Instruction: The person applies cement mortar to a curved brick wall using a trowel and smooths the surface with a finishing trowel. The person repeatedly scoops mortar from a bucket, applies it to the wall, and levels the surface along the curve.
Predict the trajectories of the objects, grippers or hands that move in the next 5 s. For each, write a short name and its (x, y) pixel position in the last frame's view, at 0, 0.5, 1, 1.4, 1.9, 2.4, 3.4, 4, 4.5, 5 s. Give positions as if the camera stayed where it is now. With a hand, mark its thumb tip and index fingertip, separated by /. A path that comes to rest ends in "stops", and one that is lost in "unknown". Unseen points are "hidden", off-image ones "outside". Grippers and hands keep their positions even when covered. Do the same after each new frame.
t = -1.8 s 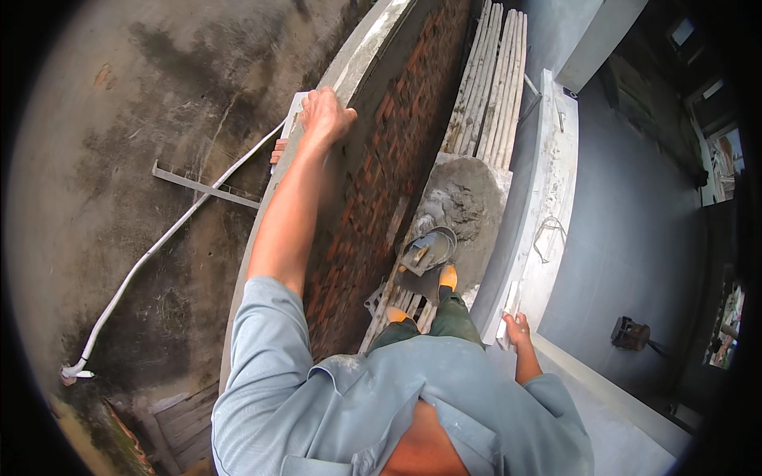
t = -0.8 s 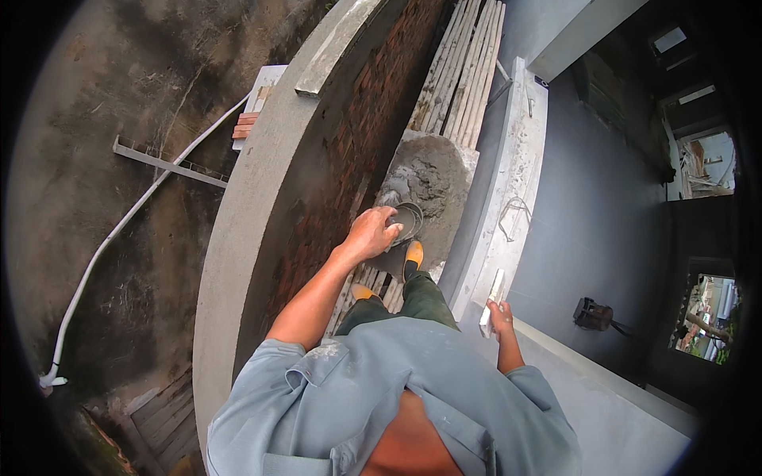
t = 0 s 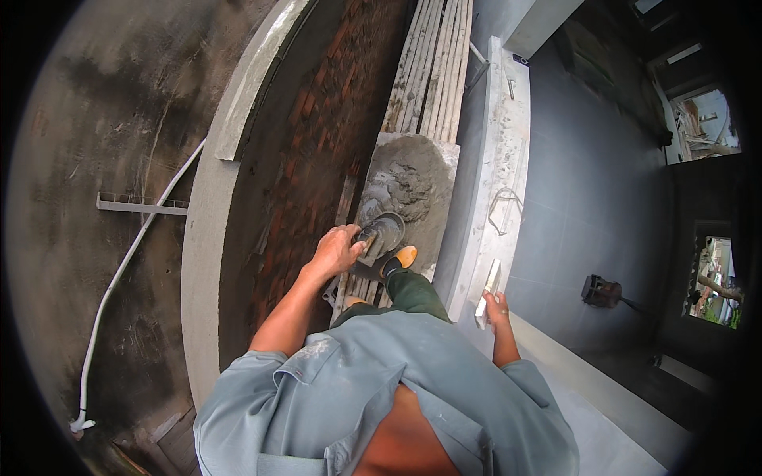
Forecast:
white foam float block: (488, 292) (514, 283) (528, 263) (561, 159) (509, 54) outside outside outside outside outside
left hand: (362, 245)/(355, 230) (399, 185)/(391, 169) (418, 153)/(413, 134) (444, 59)/(441, 41) outside outside outside stops
right hand: (484, 294)/(497, 292) (512, 281)/(521, 283) (527, 263)/(535, 265) (558, 163)/(566, 165) (509, 54)/(518, 57) outside outside outside outside outside

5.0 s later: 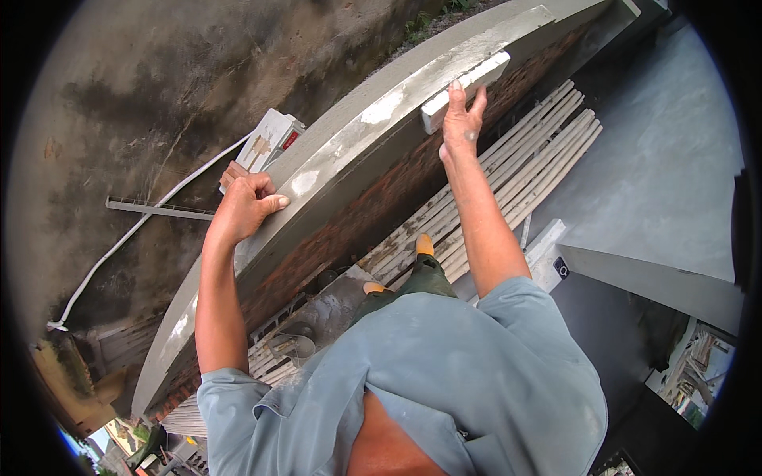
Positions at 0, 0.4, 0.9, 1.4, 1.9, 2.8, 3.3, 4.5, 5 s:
white foam float block: (466, 90) (455, 97) (435, 118) (475, 93) (446, 86) (427, 121) (429, 121) (300, 307) (281, 362)
left hand: (286, 202)/(269, 203) (285, 199)/(266, 201) (287, 202)/(267, 203) (285, 202)/(265, 203) (289, 198)/(268, 200) (292, 197)/(271, 199) (287, 202)/(266, 202) (280, 320)/(236, 284) (310, 380)/(242, 346)
right hand: (452, 90)/(476, 90) (438, 104)/(464, 102) (433, 102)/(463, 103) (461, 90)/(479, 96) (422, 104)/(462, 94) (412, 120)/(443, 114) (413, 124)/(443, 119) (332, 321)/(286, 256) (300, 353)/(253, 354)

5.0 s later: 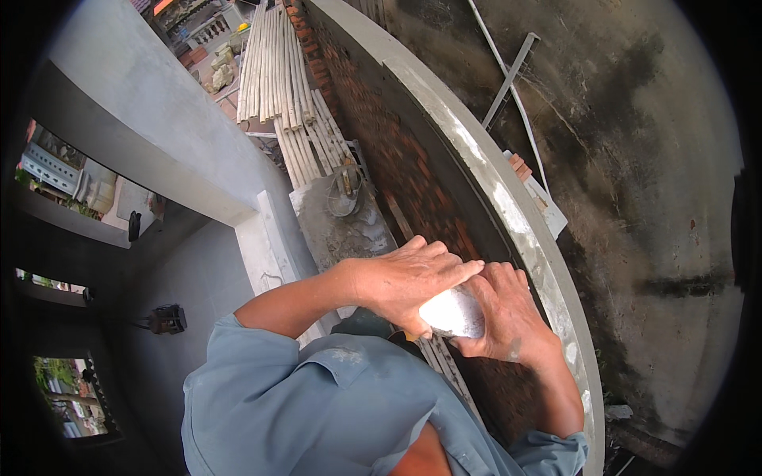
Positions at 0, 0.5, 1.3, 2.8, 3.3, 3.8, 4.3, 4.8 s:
white foam float block: (452, 313) (359, 204) (399, 96) (314, 278) (307, 278) (313, 340) (337, 341) (339, 335)
left hand: (419, 332)/(473, 265) (360, 221)/(353, 182) (401, 89)/(385, 98) (323, 279)/(305, 277) (314, 277)/(295, 279) (319, 336)/(307, 342) (342, 337)/(331, 344) (345, 332)/(333, 340)
right hand: (464, 342)/(467, 282) (545, 228)/(563, 199) (545, 245)/(559, 217) (556, 248)/(577, 222) (428, 191)/(443, 168) (336, 202)/(342, 191) (334, 205)/(342, 191) (335, 191)/(341, 195)

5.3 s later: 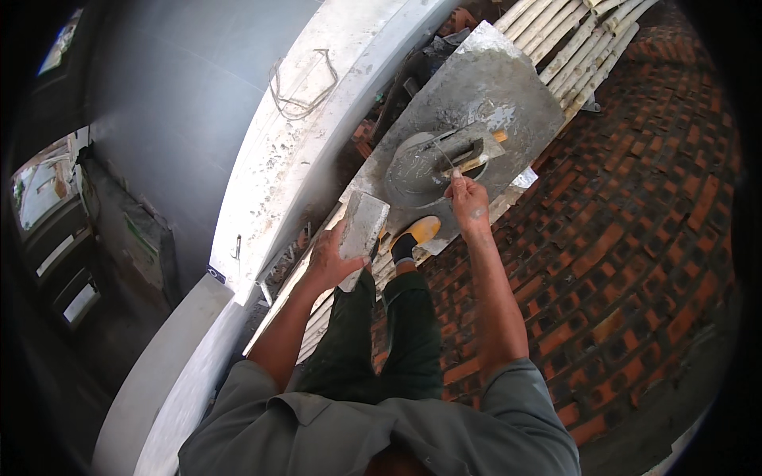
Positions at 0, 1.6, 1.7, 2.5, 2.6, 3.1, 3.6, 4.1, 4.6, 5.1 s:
white foam float block: (360, 238) (367, 221) (369, 213) (365, 194) (368, 191) (387, 193) (466, 268) (646, 409) (598, 456) (602, 445)
gray bucket: (425, 169) (384, 179) stops
rectangular finishing trowel: (468, 150) (466, 189) (476, 186) (448, 165) (444, 168) stops
left hand: (363, 261)/(341, 220) (376, 223)/(355, 207) (379, 217)/(356, 202) (385, 193)/(365, 170) (381, 191)/(364, 168) (393, 211)/(380, 172) (461, 298)/(476, 232) (631, 437)/(671, 375) (579, 467)/(622, 440) (598, 465)/(618, 422)
right hand: (452, 171)/(448, 195) (469, 196)/(472, 187) (489, 197)/(491, 187) (453, 153)/(457, 165) (447, 155)/(457, 162) (468, 254)/(477, 246) outside outside outside outside

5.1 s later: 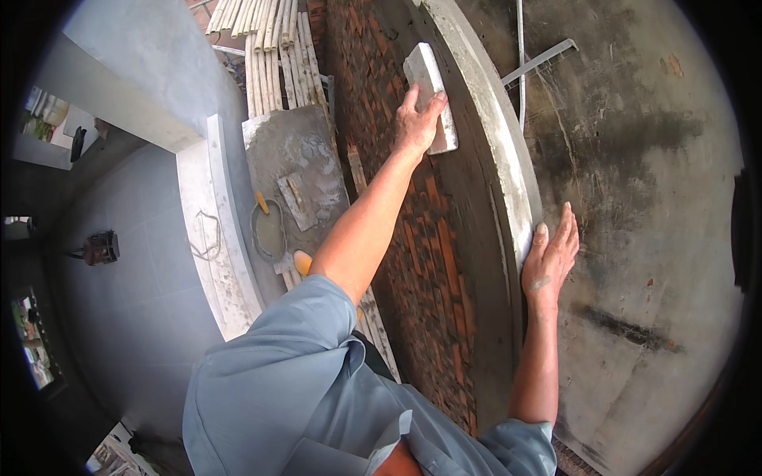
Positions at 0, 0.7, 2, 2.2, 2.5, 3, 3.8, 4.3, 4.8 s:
white foam float block: (430, 98) (431, 69) (449, 145) (463, 124) (481, 248) (467, 157) (428, 58) (470, 148) (432, 181)
left hand: (447, 94)/(414, 87) (446, 66)/(412, 55) (464, 146)/(432, 129) (479, 134)/(446, 107) (496, 268)/(467, 222) (482, 170)/(447, 137) (435, 37)/(426, 38) (485, 171)/(449, 128) (438, 181)/(422, 168)
right hand: (542, 229)/(570, 204) (544, 236)/(570, 208) (539, 223)/(564, 199) (538, 219)/(563, 197) (537, 217)/(562, 197) (537, 218)/(563, 197) (540, 229)/(566, 205) (537, 219)/(563, 198) (553, 217)/(581, 199)

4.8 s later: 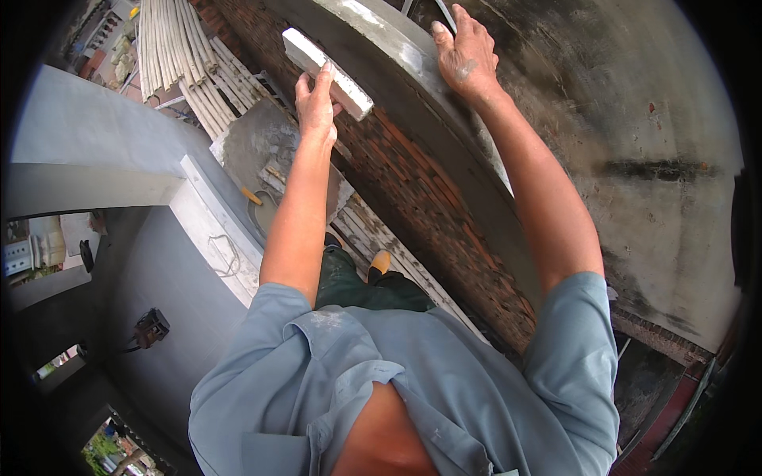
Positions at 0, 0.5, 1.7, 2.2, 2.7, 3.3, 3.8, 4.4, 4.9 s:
white foam float block: (327, 74) (377, 59) (382, 78) (377, 75) (476, 182) (464, 179) (433, 143) (388, 80) (370, 73)
left hand: (324, 67)/(319, 72) (391, 59)/(352, 51) (398, 70)/(383, 67) (386, 65)/(373, 61) (496, 198)/(447, 163) (484, 188)/(443, 164) (447, 138)/(417, 127) (399, 76)/(369, 76) (365, 51)/(367, 58)
right hand: (433, 29)/(456, 5) (563, 208)/(583, 183) (554, 200)/(579, 177) (551, 197)/(573, 172) (544, 194)/(566, 168) (544, 194)/(565, 165) (548, 198)/(567, 169) (554, 206)/(570, 175) unknown

